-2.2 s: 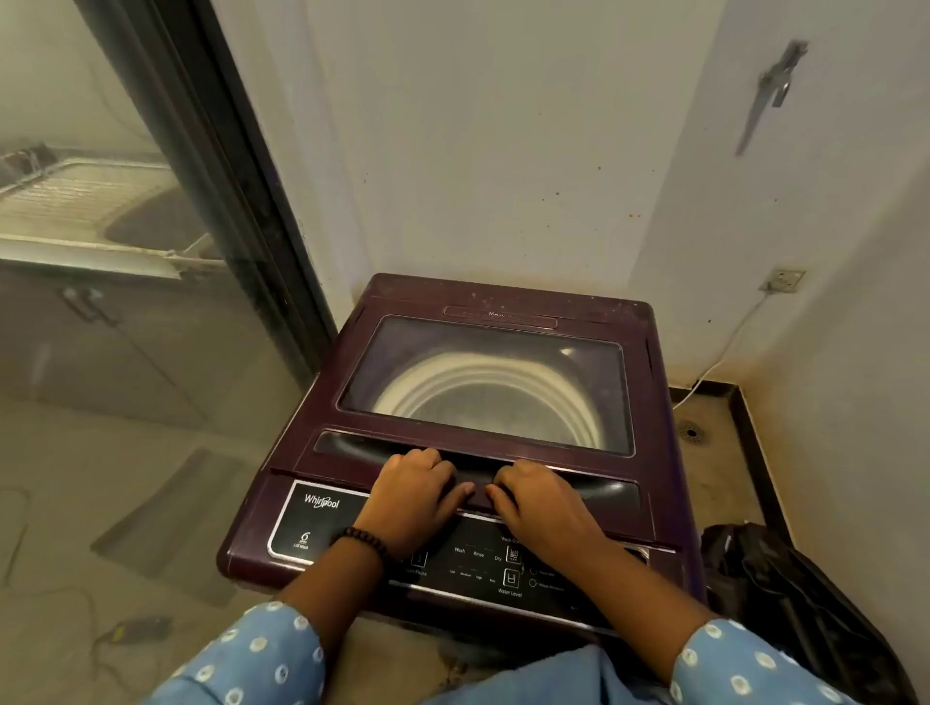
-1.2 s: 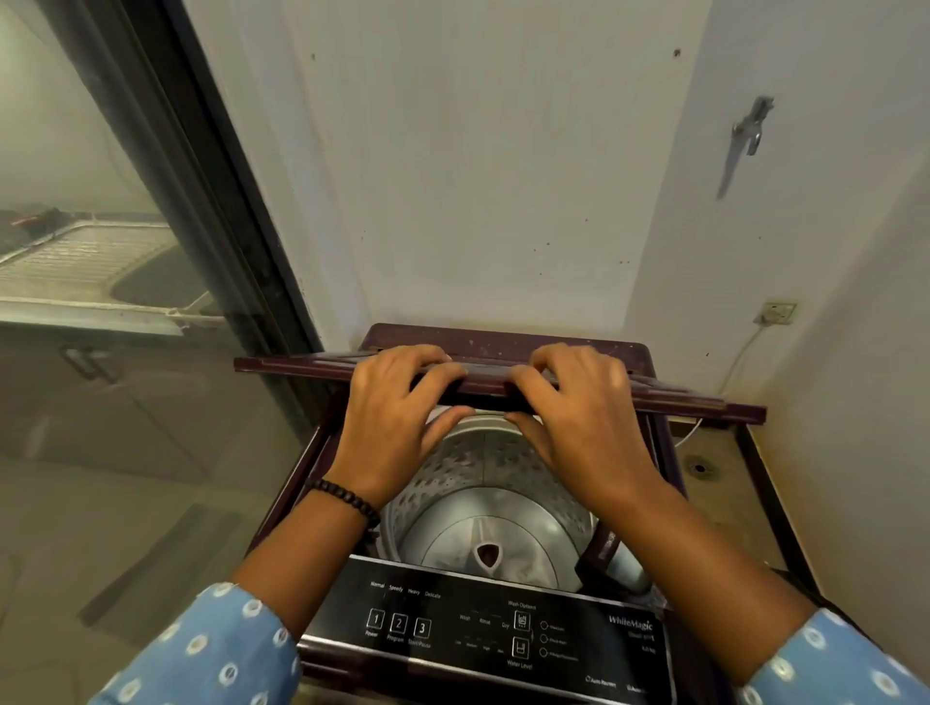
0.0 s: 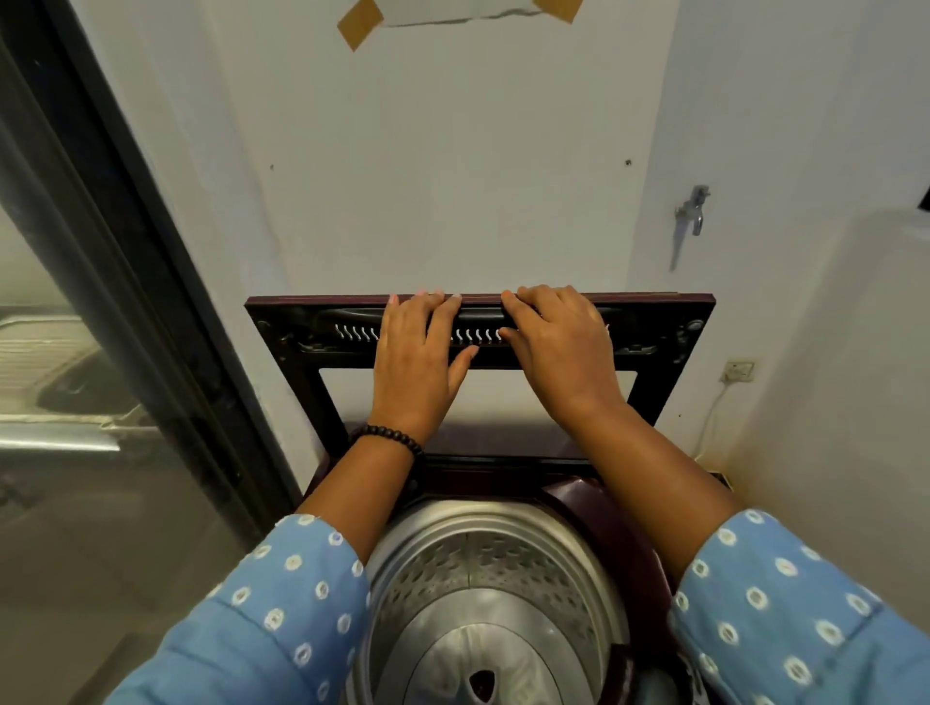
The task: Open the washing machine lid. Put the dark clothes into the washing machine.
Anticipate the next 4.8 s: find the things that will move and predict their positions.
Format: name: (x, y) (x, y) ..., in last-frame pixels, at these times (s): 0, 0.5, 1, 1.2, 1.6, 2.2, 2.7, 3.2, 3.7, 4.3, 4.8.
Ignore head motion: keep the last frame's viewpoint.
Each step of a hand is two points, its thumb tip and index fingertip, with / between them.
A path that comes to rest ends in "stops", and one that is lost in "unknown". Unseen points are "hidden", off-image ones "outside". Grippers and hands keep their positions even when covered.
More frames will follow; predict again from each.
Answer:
maroon washing machine lid with glass window: (482, 390) (485, 363) (484, 362) (484, 363) (485, 363) (486, 361) (474, 356) stops
left hand: (468, 343)/(448, 299) (472, 314)/(459, 264) (476, 298)/(464, 253) (477, 294)/(465, 251) (478, 295)/(467, 253) (497, 325)/(467, 270) (487, 483)/(456, 440) (474, 625)/(446, 566) (472, 636)/(448, 570) (488, 632)/(465, 562) (593, 630)/(564, 556)
right hand: (511, 329)/(517, 292) (515, 293)/(519, 260) (511, 275)/(517, 247) (511, 275)/(515, 248) (511, 274)/(516, 247) (500, 317)/(527, 260) (489, 469)/(504, 414) (470, 652)/(492, 574) (483, 645)/(502, 571) (489, 634)/(524, 574) (596, 624)/(631, 556)

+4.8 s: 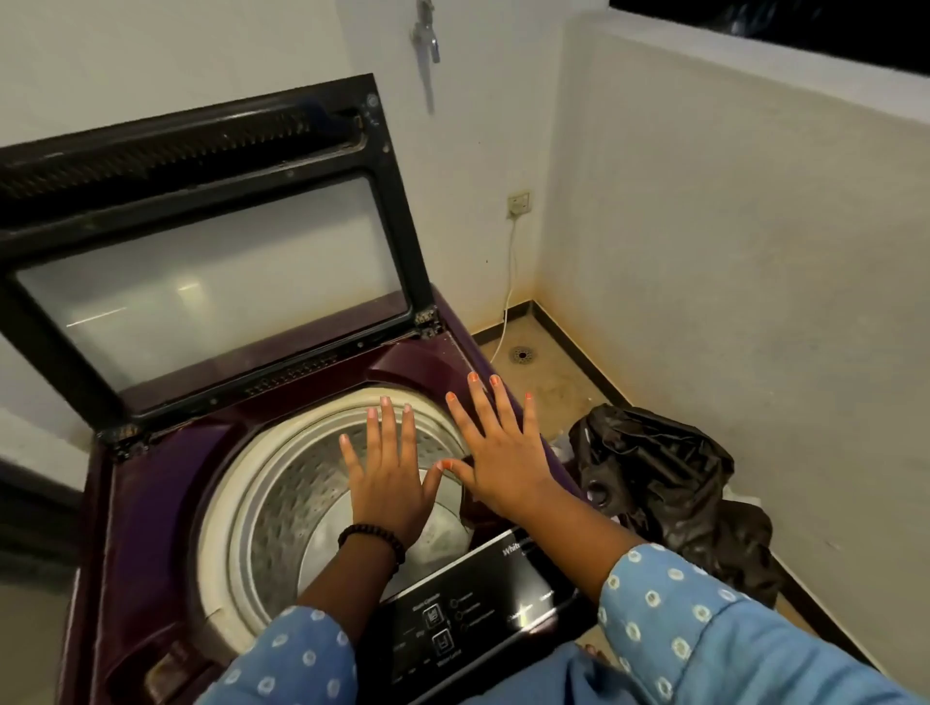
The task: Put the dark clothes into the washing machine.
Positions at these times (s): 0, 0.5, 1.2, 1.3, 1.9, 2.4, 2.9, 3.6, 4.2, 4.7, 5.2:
dark brown curtain with eyelets: (668, 487) (668, 487) (668, 487) (668, 487) (668, 487) (668, 486) (686, 479) (689, 482) (694, 470) (714, 422) (698, 426)
left hand: (441, 462)/(402, 418) (536, 408)/(506, 365) (625, 426)/(619, 378) (621, 429)/(619, 383) (609, 432)/(613, 393) (603, 433)/(604, 390) (620, 453)/(585, 393) (645, 392)/(644, 378) (650, 355)/(668, 344) (653, 329)/(616, 338) (725, 253)/(721, 251)
right hand: (440, 456)/(452, 389) (544, 403)/(562, 359) (610, 466)/(618, 442) (608, 473)/(613, 452) (606, 505)/(597, 477) (617, 470)/(611, 465) (676, 415)/(677, 407) (674, 407)/(680, 368) (729, 363)/(714, 338) (882, 240)/(890, 225) (753, 298)/(735, 272)

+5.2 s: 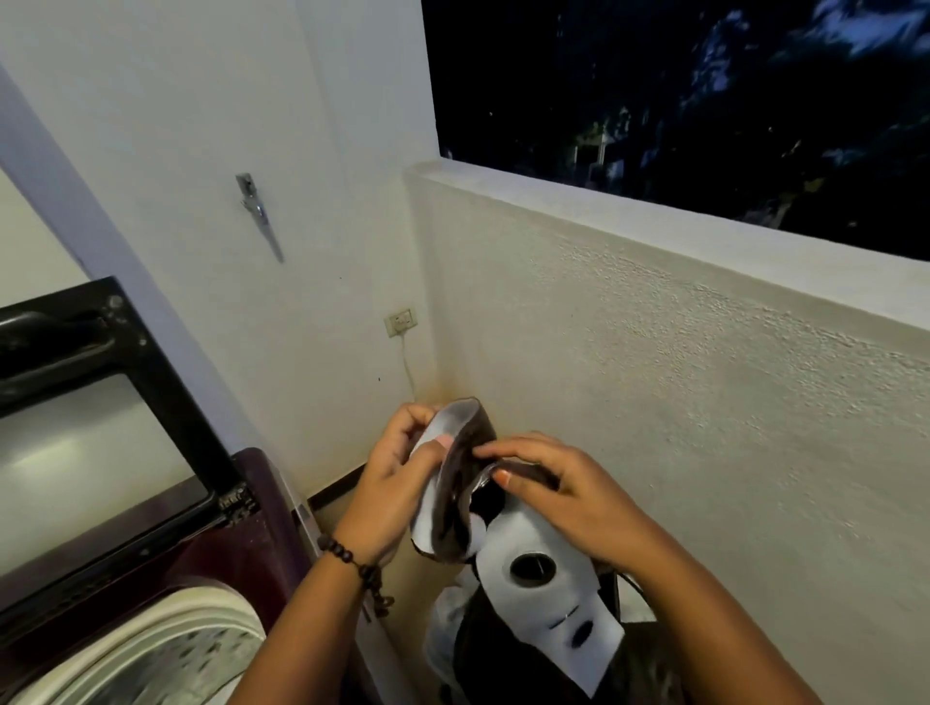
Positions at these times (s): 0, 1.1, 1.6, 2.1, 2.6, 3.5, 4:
dark brown curtain with eyelets: (530, 589) (513, 535) (520, 576) (501, 574) (513, 549) (486, 539) (527, 541)
left hand: (451, 437)/(454, 430) (388, 423)/(405, 376) (531, 490)/(474, 370) (441, 451)/(444, 401) (408, 446)/(417, 397) (400, 434)/(406, 390) (445, 440)/(465, 400)
right hand: (496, 478)/(474, 450) (573, 429)/(570, 434) (506, 438)/(481, 410) (497, 484)/(495, 453) (551, 419)/(557, 439) (508, 607)/(488, 502) (534, 418)/(541, 419)

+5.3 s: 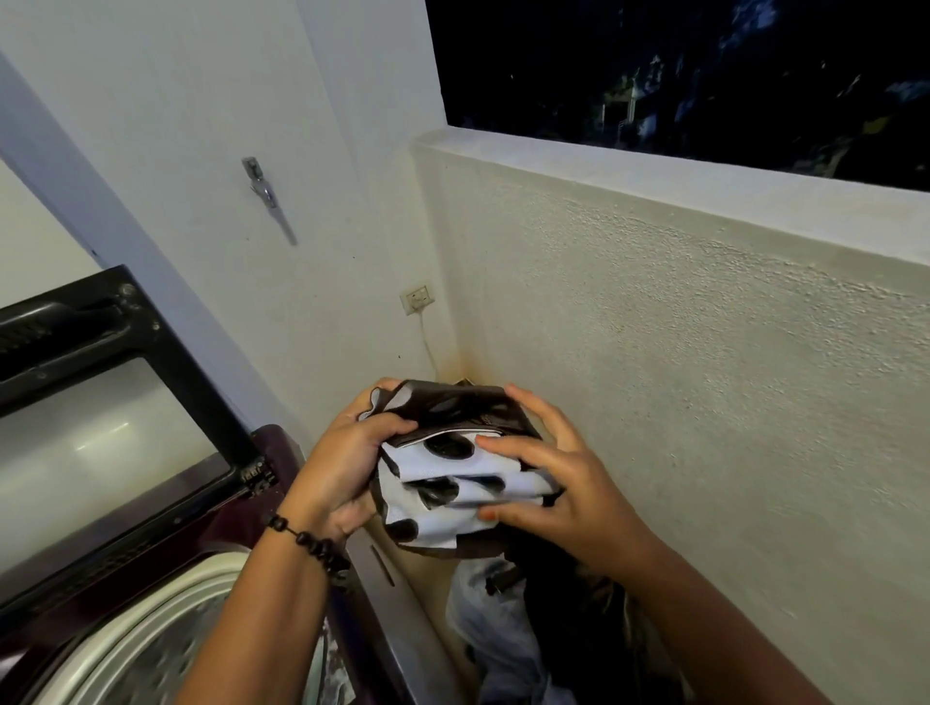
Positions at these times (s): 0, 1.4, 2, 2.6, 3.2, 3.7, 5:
dark brown curtain with eyelets: (487, 501) (542, 519) (562, 533) (505, 533) (525, 415) (454, 375) (473, 402)
left hand: (422, 427)/(428, 398) (484, 532)/(443, 355) (518, 527)/(510, 339) (475, 465)/(465, 444) (381, 398)/(387, 374) (336, 352)/(351, 328) (396, 418)/(409, 398)
right hand: (479, 504)/(478, 426) (515, 456)/(507, 412) (529, 456)/(516, 428) (491, 508)/(478, 407) (578, 362)/(576, 335) (522, 421)/(505, 339) (506, 413)/(505, 367)

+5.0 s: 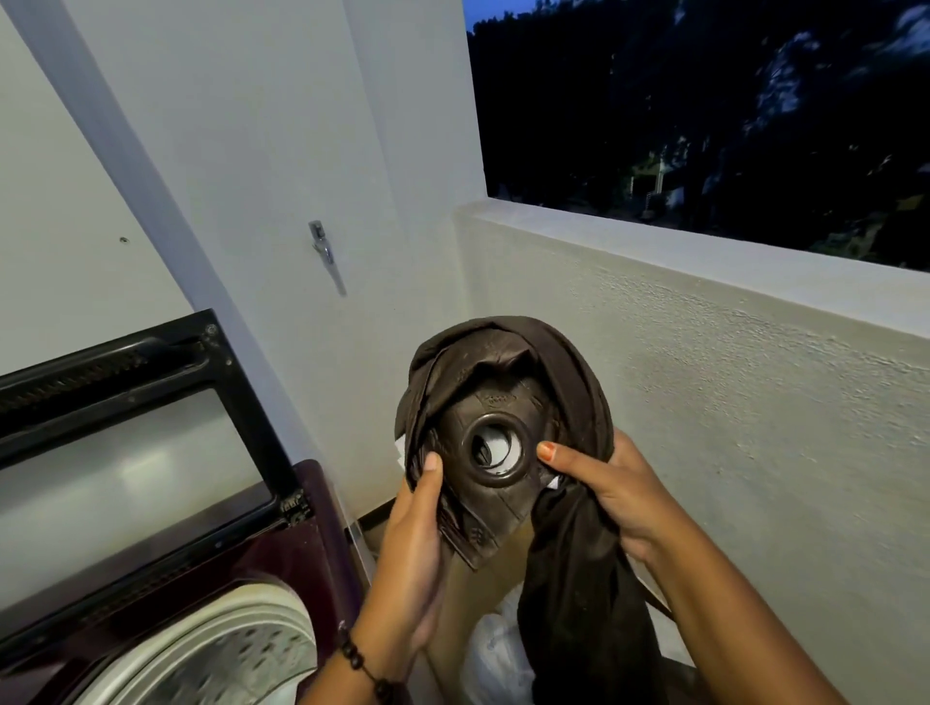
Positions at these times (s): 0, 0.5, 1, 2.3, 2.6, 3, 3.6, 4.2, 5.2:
dark brown curtain with eyelets: (509, 443) (535, 541) (509, 526) (486, 411) (485, 416) (471, 406) (511, 443) (532, 521) (474, 417)
left hand: (440, 453)/(451, 437) (513, 559)/(506, 361) (477, 506)/(484, 406) (420, 394)/(400, 359) (430, 394)/(415, 371) (396, 391)/(379, 380) (451, 416)/(408, 410) (514, 518)/(526, 362) (406, 378)/(388, 338)
right hand: (539, 454)/(539, 414) (519, 517)/(471, 443) (521, 509)/(497, 389) (598, 424)/(580, 383) (569, 416)/(533, 395) (570, 454)/(536, 416) (549, 456)/(563, 394) (536, 491)/(508, 407) (565, 438)/(537, 403)

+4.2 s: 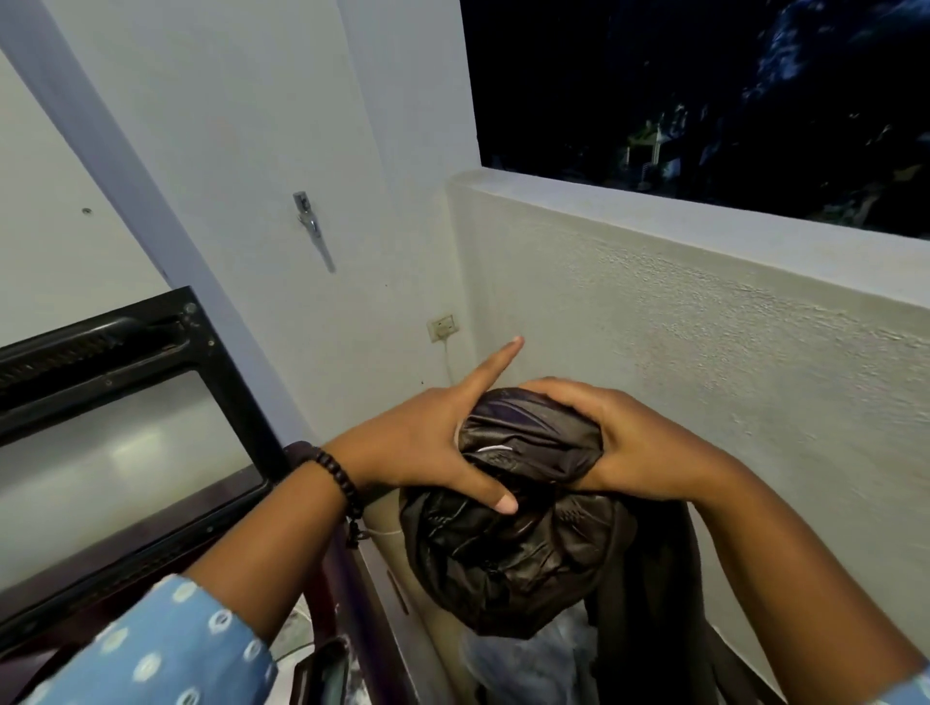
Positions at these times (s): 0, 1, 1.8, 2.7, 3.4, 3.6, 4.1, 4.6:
dark brown curtain with eyelets: (530, 509) (468, 400) (469, 380) (502, 479) (483, 399) (472, 367) (495, 394) (443, 426)
left hand: (511, 506)/(524, 342) (395, 359)/(376, 317) (492, 438)/(389, 376) (500, 479)/(493, 315) (427, 387)/(389, 316) (409, 371)/(365, 327) (457, 413)/(398, 376) (402, 458)/(344, 417)
right hand: (534, 477)/(505, 390) (566, 423)/(534, 385) (500, 384)/(521, 350) (509, 457)/(474, 341) (579, 473)/(553, 381) (578, 458)/(554, 377) (526, 424)/(546, 376) (481, 459)/(499, 409)

